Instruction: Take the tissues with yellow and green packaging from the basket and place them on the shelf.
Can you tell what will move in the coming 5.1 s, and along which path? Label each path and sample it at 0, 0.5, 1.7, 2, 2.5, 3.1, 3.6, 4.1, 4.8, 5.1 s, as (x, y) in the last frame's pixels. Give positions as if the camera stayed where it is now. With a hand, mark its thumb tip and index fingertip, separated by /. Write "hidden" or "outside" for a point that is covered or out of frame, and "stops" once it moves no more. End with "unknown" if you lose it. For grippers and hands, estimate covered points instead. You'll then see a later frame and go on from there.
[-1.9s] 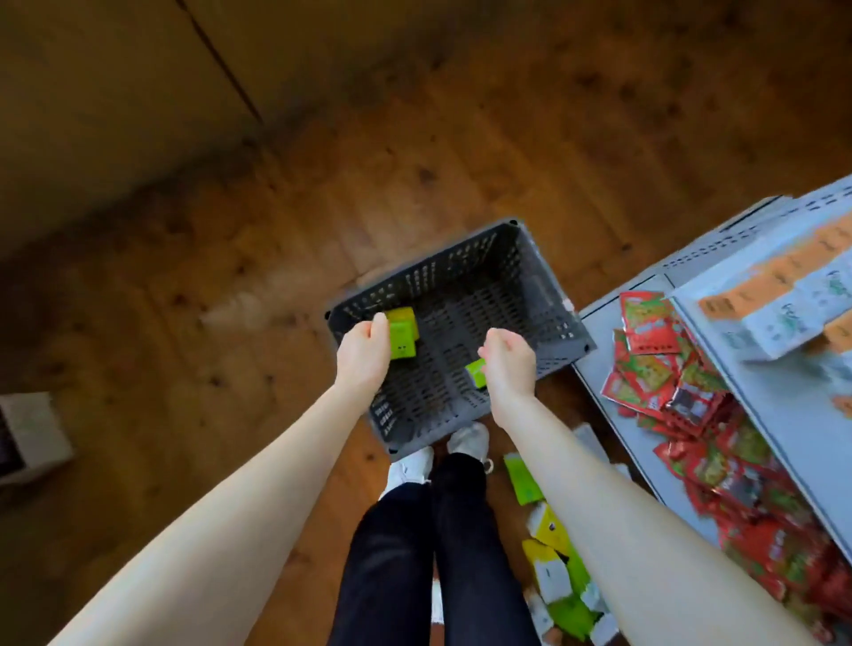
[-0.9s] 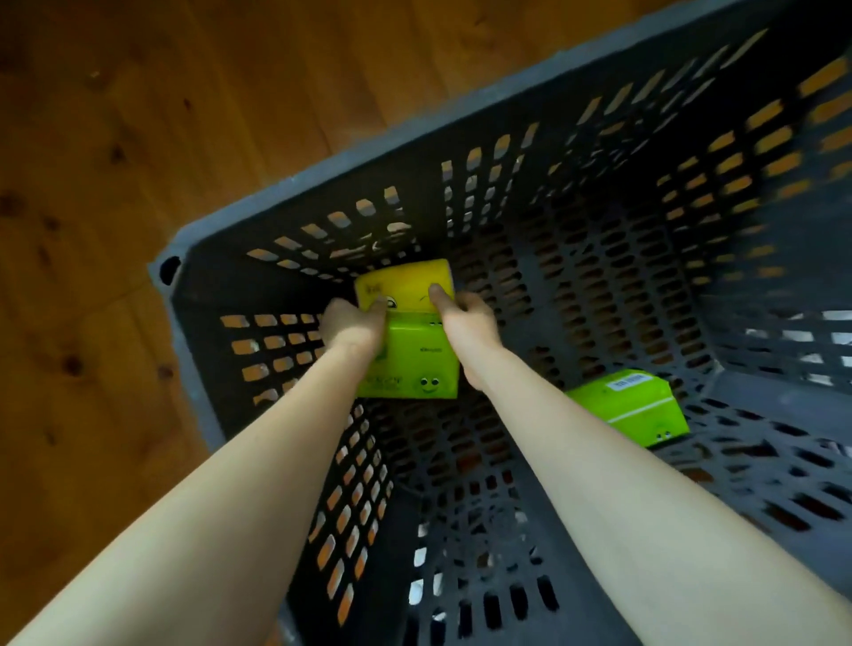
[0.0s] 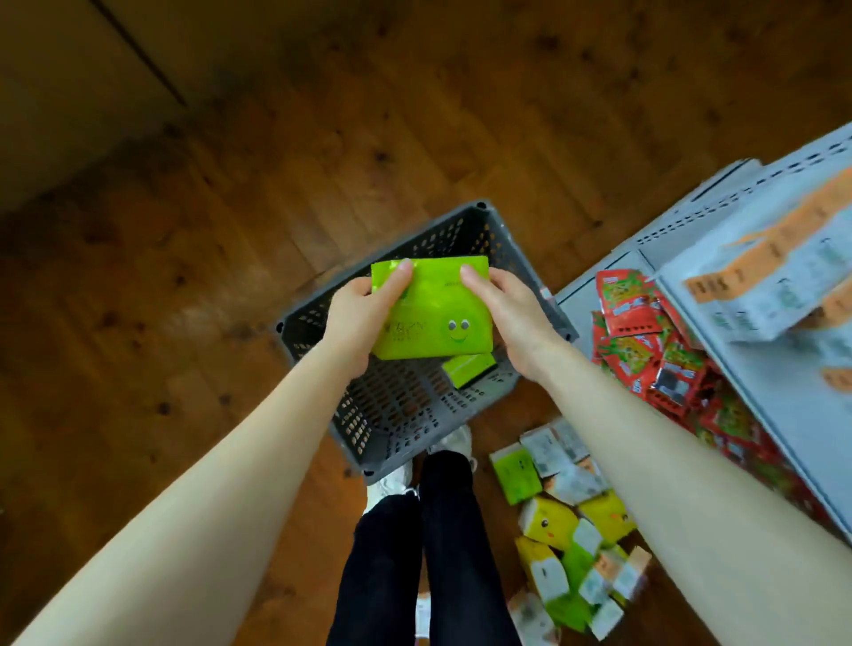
left hand: (410, 260)/(408, 285) (842, 76)/(769, 165) unknown
right hand: (457, 266)/(451, 276) outside unknown

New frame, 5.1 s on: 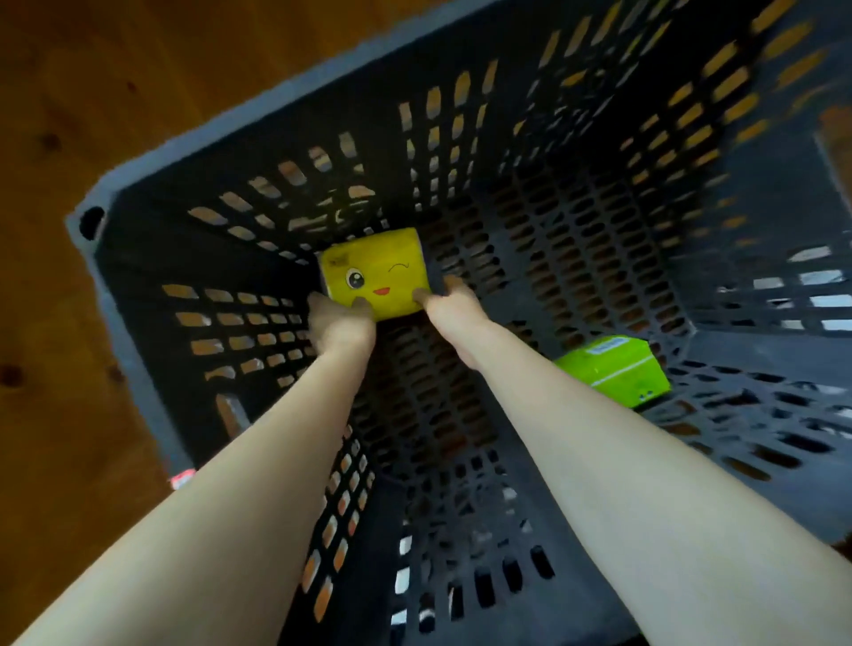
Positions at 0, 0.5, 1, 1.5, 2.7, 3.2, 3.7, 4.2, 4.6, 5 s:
left hand: (354, 299)/(328, 300) (385, 311)/(385, 317) unknown
right hand: (412, 287)/(427, 279) (498, 249)/(511, 266) unknown

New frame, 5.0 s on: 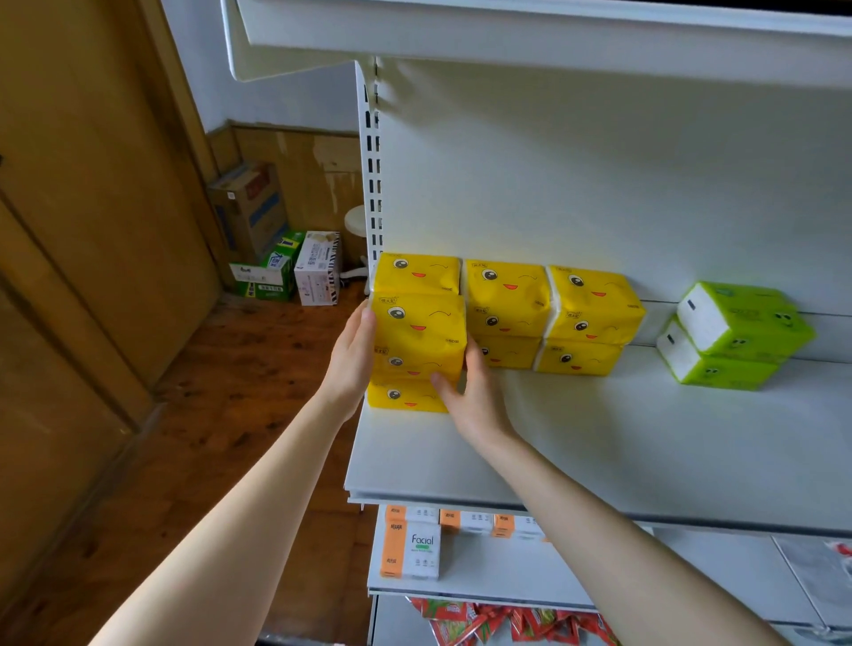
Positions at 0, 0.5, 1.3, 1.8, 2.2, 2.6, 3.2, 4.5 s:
left hand: (371, 307)/(384, 293) (358, 306)/(375, 301) (325, 616)/outside outside outside outside outside outside
right hand: (429, 365)/(457, 322) (432, 370)/(453, 335) (432, 584)/(423, 555) outside outside outside outside outside

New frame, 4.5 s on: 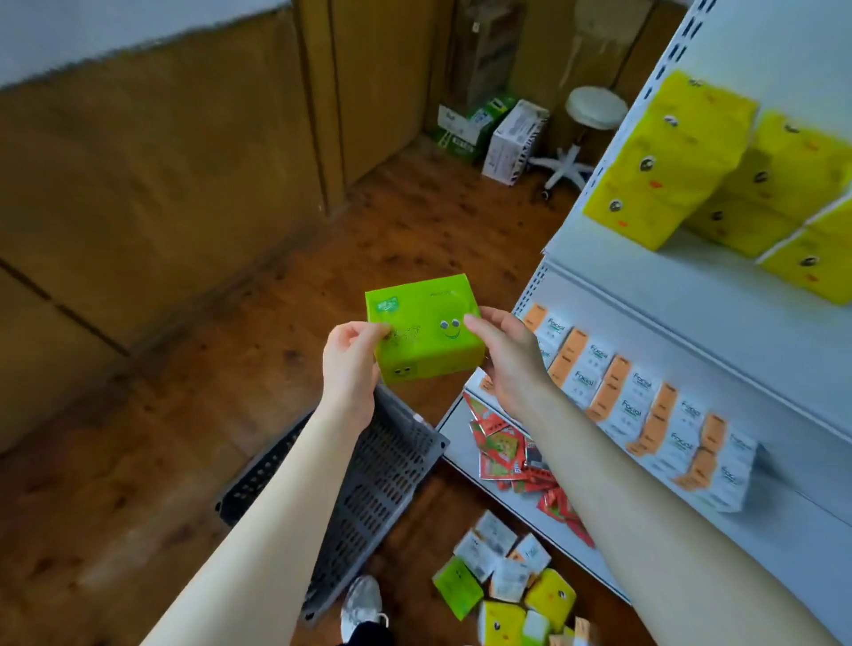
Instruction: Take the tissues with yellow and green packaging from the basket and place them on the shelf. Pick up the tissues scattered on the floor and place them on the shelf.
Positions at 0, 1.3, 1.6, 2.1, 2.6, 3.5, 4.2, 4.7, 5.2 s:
green tissue pack: (425, 326) outside outside outside outside stops
green tissue pack: (457, 587) (457, 587) (457, 587) (457, 587) (457, 587) (457, 587) (457, 587) (462, 587) (519, 586)
left hand: (387, 328)/(378, 330) outside outside outside outside (743, 576)/(752, 584) (465, 591)/(459, 584) (449, 580)/(445, 575) (516, 573)/(488, 571)
right hand: (459, 319)/(464, 315) outside outside outside outside (806, 591)/(798, 582) (492, 626)/(492, 622) (468, 604)/(464, 601) (540, 592)/(545, 591)

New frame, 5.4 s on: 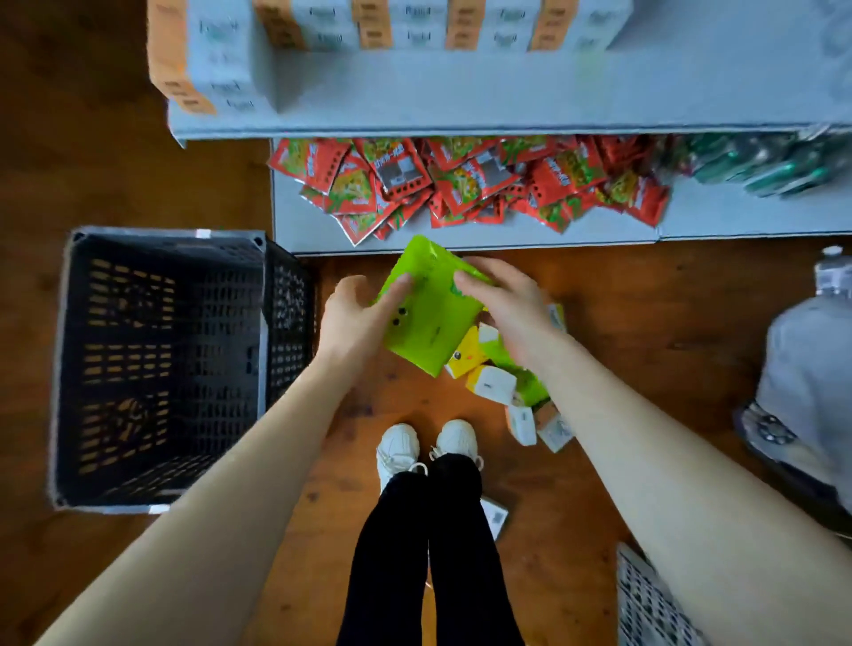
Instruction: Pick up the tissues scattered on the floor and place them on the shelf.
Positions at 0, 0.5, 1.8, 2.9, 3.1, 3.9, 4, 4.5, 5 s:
green tissue pack: (431, 305) outside hidden hidden hidden hidden hidden hidden hidden
left hand: (414, 269)/(369, 274) outside unknown
right hand: (453, 277)/(452, 264) outside unknown

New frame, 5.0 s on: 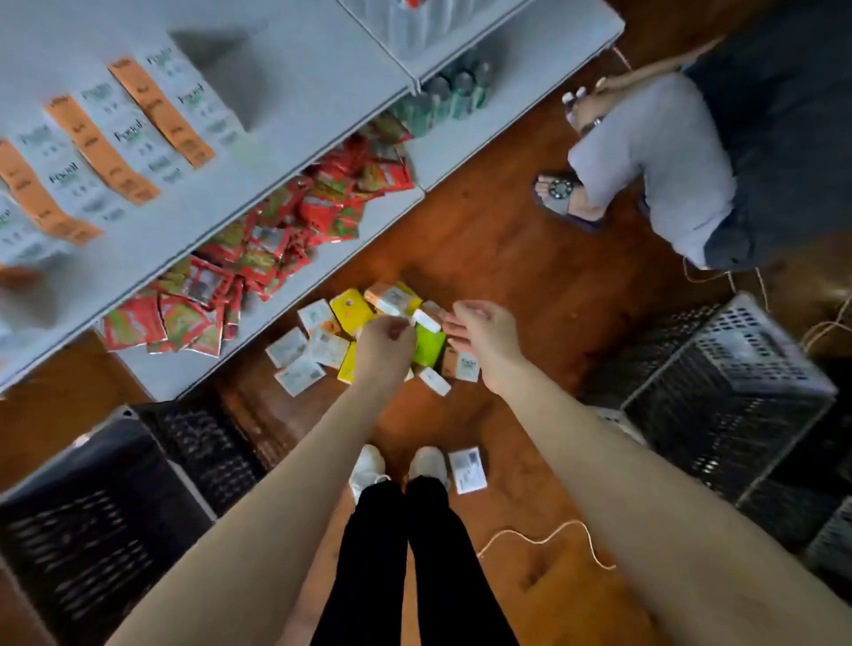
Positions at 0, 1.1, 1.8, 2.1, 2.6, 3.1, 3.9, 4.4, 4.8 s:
green tissue pack: (427, 346) (426, 344) (407, 337) (365, 284) (229, 71) outside outside outside outside
left hand: (409, 328)/(409, 324) (427, 348)/(425, 352) (397, 348)/(378, 349) (349, 304)/(330, 299) (136, 8)/(120, 45) outside outside outside outside
right hand: (456, 309)/(449, 308) (441, 336)/(443, 332) (431, 327)/(436, 328) (401, 266)/(405, 278) (270, 6)/outside outside outside outside outside

